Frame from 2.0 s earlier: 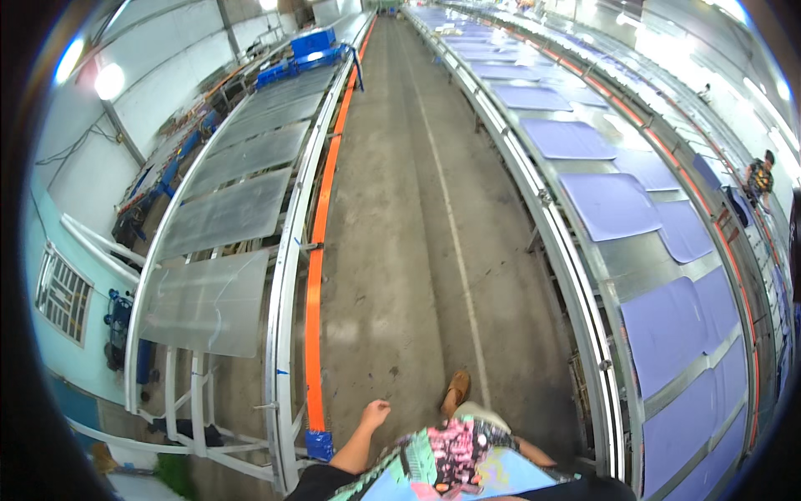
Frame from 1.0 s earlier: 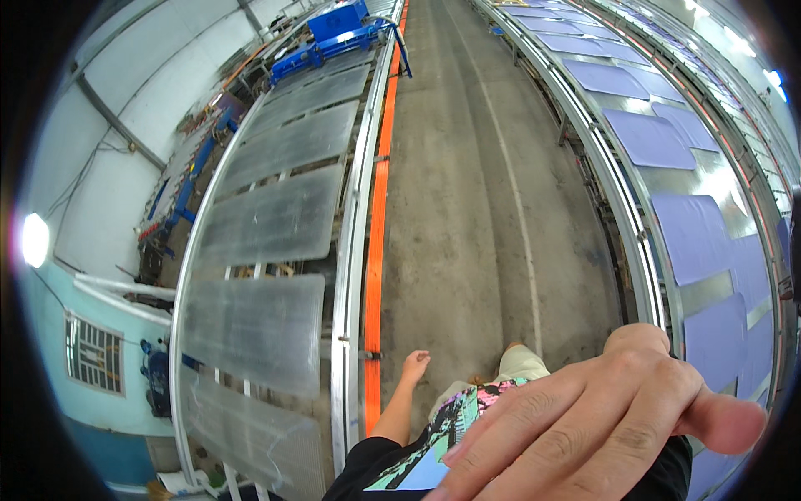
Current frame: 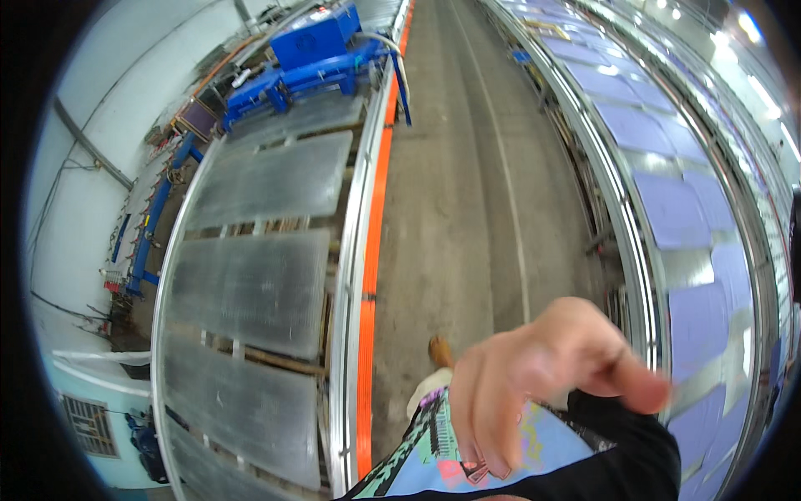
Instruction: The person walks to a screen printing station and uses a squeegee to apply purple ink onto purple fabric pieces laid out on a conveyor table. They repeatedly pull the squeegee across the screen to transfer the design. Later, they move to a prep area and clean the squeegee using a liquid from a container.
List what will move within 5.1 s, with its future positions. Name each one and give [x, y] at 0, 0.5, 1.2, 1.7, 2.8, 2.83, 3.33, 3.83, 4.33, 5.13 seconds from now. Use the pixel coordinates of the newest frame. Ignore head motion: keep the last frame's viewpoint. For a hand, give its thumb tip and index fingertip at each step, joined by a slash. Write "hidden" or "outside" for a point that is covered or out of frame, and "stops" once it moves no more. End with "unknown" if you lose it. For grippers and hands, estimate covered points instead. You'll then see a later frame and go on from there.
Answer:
screen printing frame with yellow tape: [546, 29] [546, 29] [546, 29] [546, 29] [546, 29] [546, 29] [543, 28] [544, 21] [545, 16] [545, 10]
left hand: [418, 407]/[416, 406] [422, 275]/[419, 277] [444, 169]/[441, 175] [477, 75]/[476, 75] [484, 38]/[484, 40] [488, 35]/[488, 37] [528, 23]/[528, 23] [533, 18]/[534, 19] [527, 18]/[531, 18] [537, 11]/[540, 13]
right hand: [664, 376]/[487, 415] [526, 320]/[527, 322] [528, 161]/[528, 168] [517, 119]/[515, 127] [525, 32]/[526, 31] [530, 33]/[532, 33] [556, 42]/[559, 44] [558, 35]/[559, 38] [558, 29]/[559, 31] [558, 22]/[559, 25]

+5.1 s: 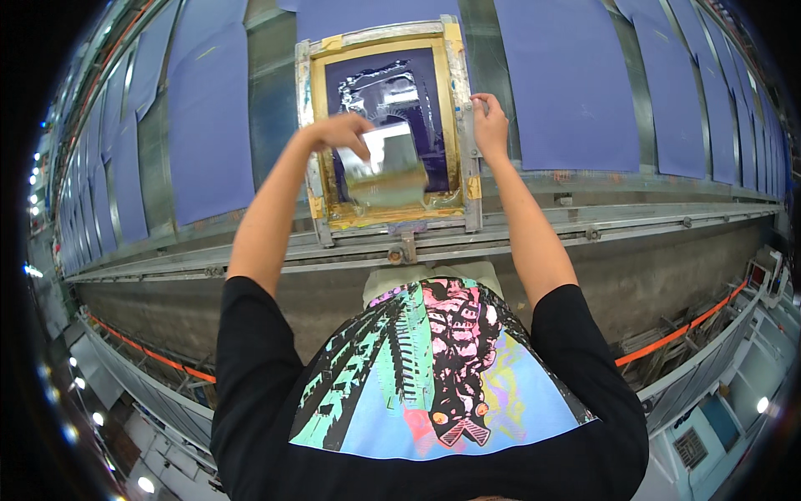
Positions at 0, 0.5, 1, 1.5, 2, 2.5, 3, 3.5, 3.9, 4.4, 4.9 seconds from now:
screen printing frame with yellow tape: [388, 127] [388, 122] [385, 119] [381, 118] [375, 119] [319, 117] [353, 120] [352, 116] stops
metal-handled squeegee: [382, 157] [394, 162] [387, 127] [374, 81] [388, 191] [354, 204] [358, 236] [351, 67] [348, 132] [349, 164] [351, 159]
left hand: [366, 159]/[374, 148] [376, 168]/[394, 157] [367, 134]/[385, 125] [360, 97]/[372, 84] [372, 209]/[387, 184] [344, 239]/[352, 204] [348, 255]/[363, 228] [337, 82]/[352, 63] [329, 144]/[347, 125] [331, 170]/[353, 150] [335, 169]/[352, 154]
right hand: [476, 99]/[475, 98] [483, 100]/[482, 100] [484, 103]/[481, 103] [480, 99]/[479, 100] [487, 85]/[485, 83] [458, 78]/[454, 76] [472, 90]/[468, 91] [469, 91]/[466, 91] [467, 90]/[464, 90] [464, 91]/[461, 91] [461, 93]/[458, 93]

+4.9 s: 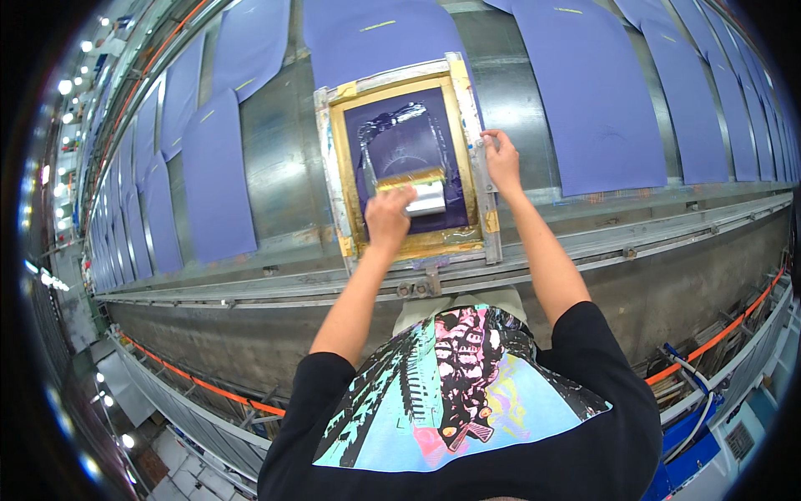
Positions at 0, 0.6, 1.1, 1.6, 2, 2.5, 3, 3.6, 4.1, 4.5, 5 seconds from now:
screen printing frame with yellow tape: [405, 163] [377, 162] [479, 163] [475, 168] [464, 174] [469, 174] [472, 175] [470, 175] [444, 175] [476, 180] [471, 180]
metal-handled squeegee: [412, 194] [398, 223] [450, 227] [470, 245] [460, 149] [468, 180] [474, 192] [482, 218] [456, 231] [467, 231] [473, 210]
left hand: [401, 202]/[413, 191] [389, 248]/[399, 224] [436, 253]/[445, 226] [456, 271]/[470, 250] [447, 168]/[456, 150] [455, 191]/[466, 176] [462, 201]/[475, 186] [472, 234]/[485, 216] [441, 254]/[454, 233] [452, 255]/[462, 229] [458, 228]/[474, 211]
right hand: [486, 137]/[484, 137] [471, 119]/[467, 116] [528, 147]/[525, 143] [539, 152]/[536, 149] [542, 154]/[539, 153] [546, 155]/[542, 154] [548, 156]/[545, 154] [549, 149]/[544, 147] [524, 153]/[519, 150] [533, 159]/[530, 157] [548, 160]/[545, 159]

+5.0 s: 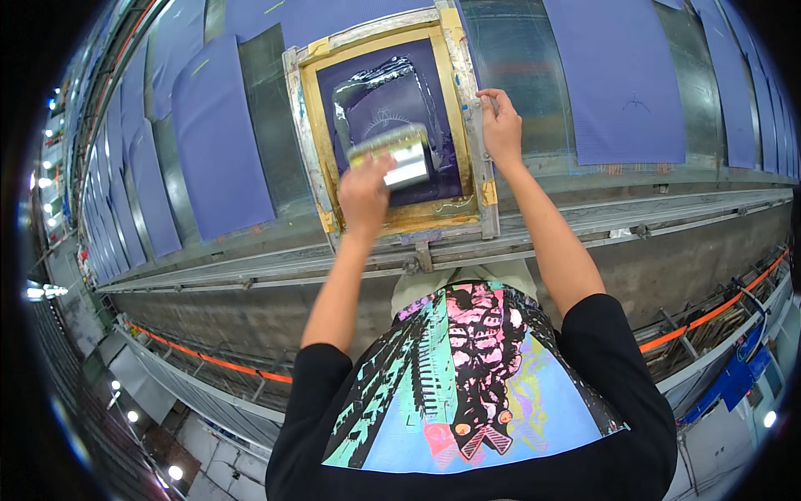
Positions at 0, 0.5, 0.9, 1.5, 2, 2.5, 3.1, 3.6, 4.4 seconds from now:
screen printing frame with yellow tape: [389, 127] [400, 126] [398, 124] [401, 124] [387, 129] [407, 124] [409, 126] stops
metal-handled squeegee: [392, 160] [404, 170] [396, 127] [396, 130] [406, 182] [411, 180] [401, 103] [408, 126] [408, 102]
left hand: [377, 182]/[392, 162] [385, 174]/[405, 158] [381, 139]/[396, 124] [384, 137]/[400, 125] [398, 203]/[409, 178] [402, 200]/[412, 176] [386, 123]/[396, 104] [395, 142]/[407, 125] [397, 114]/[410, 103]

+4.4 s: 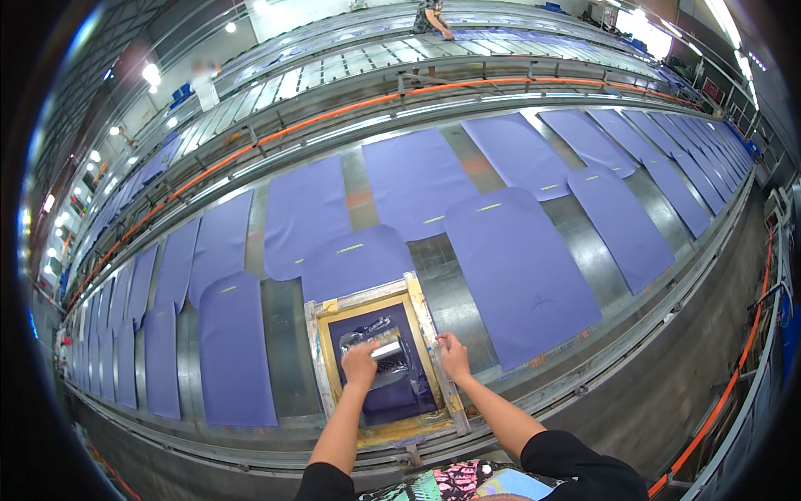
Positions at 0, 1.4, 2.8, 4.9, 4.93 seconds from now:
screen printing frame with yellow tape: [382, 363] [252, 389] [247, 391] [181, 392] [178, 392]
metal-handled squeegee: [377, 347] [269, 428] [239, 373] [191, 420] [188, 418]
left hand: [369, 356]/[378, 347] [269, 439]/[268, 426] [235, 382]/[239, 373] [193, 431]/[191, 419] [189, 430]/[187, 419]
right hand: [441, 340]/[440, 340] [295, 373]/[297, 371] [284, 377]/[287, 377] [202, 383]/[206, 381] [199, 384]/[203, 382]

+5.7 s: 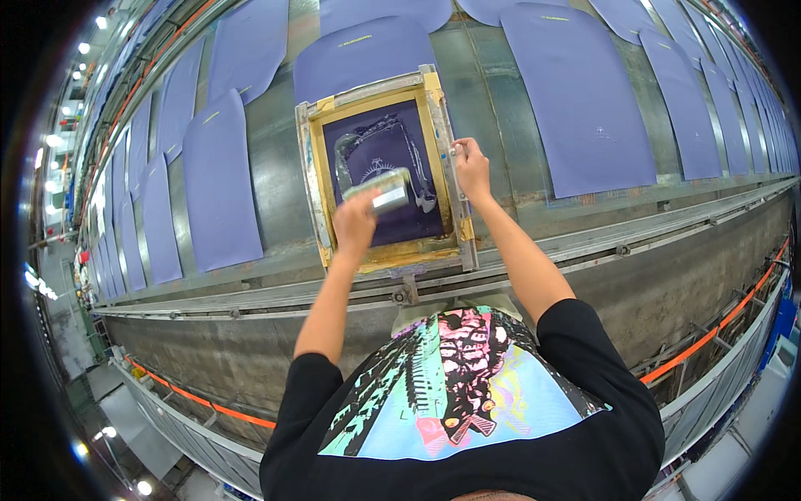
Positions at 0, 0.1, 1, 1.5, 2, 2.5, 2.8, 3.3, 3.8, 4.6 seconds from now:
screen printing frame with yellow tape: [384, 174] [385, 175] [394, 179] [392, 181] [319, 190] [345, 190] [357, 195] [348, 198] stops
metal-handled squeegee: [378, 193] [374, 152] [392, 212] [395, 198] [343, 241] [353, 239] [364, 267] [341, 184] [334, 173] [353, 226]
left hand: [367, 213]/[376, 192] [362, 173]/[370, 154] [380, 217]/[393, 207] [381, 205]/[395, 196] [336, 262]/[337, 242] [344, 260]/[350, 239] [356, 281]/[364, 265] [332, 196]/[342, 187] [328, 187]/[335, 176] [345, 232]/[354, 222]
right hand: [459, 145]/[458, 145] [461, 146]/[460, 147] [474, 153]/[471, 153] [469, 152]/[467, 152] [397, 149]/[397, 147] [408, 163]/[407, 163] [423, 164]/[422, 163] stops

